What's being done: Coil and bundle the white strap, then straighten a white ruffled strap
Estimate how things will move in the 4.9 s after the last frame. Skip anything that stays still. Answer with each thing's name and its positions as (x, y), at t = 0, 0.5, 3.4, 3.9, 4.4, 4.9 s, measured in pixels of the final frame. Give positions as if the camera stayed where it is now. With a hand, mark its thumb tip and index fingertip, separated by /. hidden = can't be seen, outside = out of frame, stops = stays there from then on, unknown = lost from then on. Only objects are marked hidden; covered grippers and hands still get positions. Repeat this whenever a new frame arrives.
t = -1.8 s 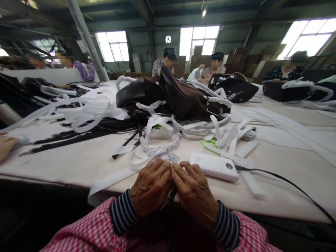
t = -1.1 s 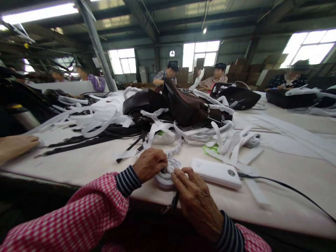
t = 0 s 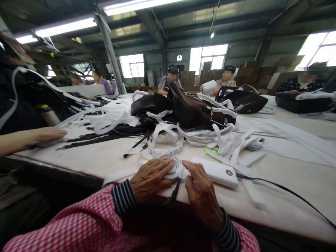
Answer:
coiled white strap with black end: (174, 169) (174, 167) hidden (168, 171) (162, 169) (161, 169)

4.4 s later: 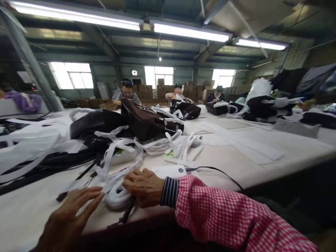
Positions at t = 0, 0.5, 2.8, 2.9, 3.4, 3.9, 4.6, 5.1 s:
coiled white strap with black end: (119, 194) (117, 195) (213, 147) stops
white ruffled strip: hidden hidden hidden hidden hidden (154, 141) (152, 143) (144, 144)
left hand: (97, 198)/(102, 194) (103, 206)/(107, 195) unknown
right hand: (134, 200)/(127, 188) (132, 197)/(123, 194) (175, 142)/(177, 145) (172, 144)/(176, 145) (168, 151)/(170, 149) (153, 140)/(157, 142) (147, 141)/(154, 144) (148, 141)/(153, 145)

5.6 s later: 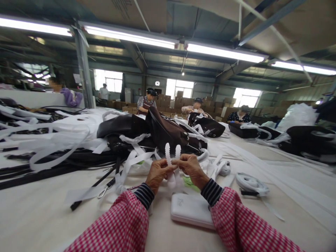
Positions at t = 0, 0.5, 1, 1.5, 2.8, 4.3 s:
white ruffled strip: (170, 165) (170, 164) (175, 166) (172, 170) (174, 171) (155, 155)
white ruffled strip: (177, 165) (181, 173) stops
left hand: (178, 165)/(175, 168) (176, 162)/(177, 169) (180, 168)/(175, 173) (176, 163)/(175, 168) (176, 165)/(175, 170) (154, 155)/(155, 160)
right hand: (171, 160)/(181, 165) (178, 158)/(185, 164) (173, 162)/(176, 167) (176, 161)/(176, 164) (177, 166)/(175, 167) (198, 158)/(200, 158)

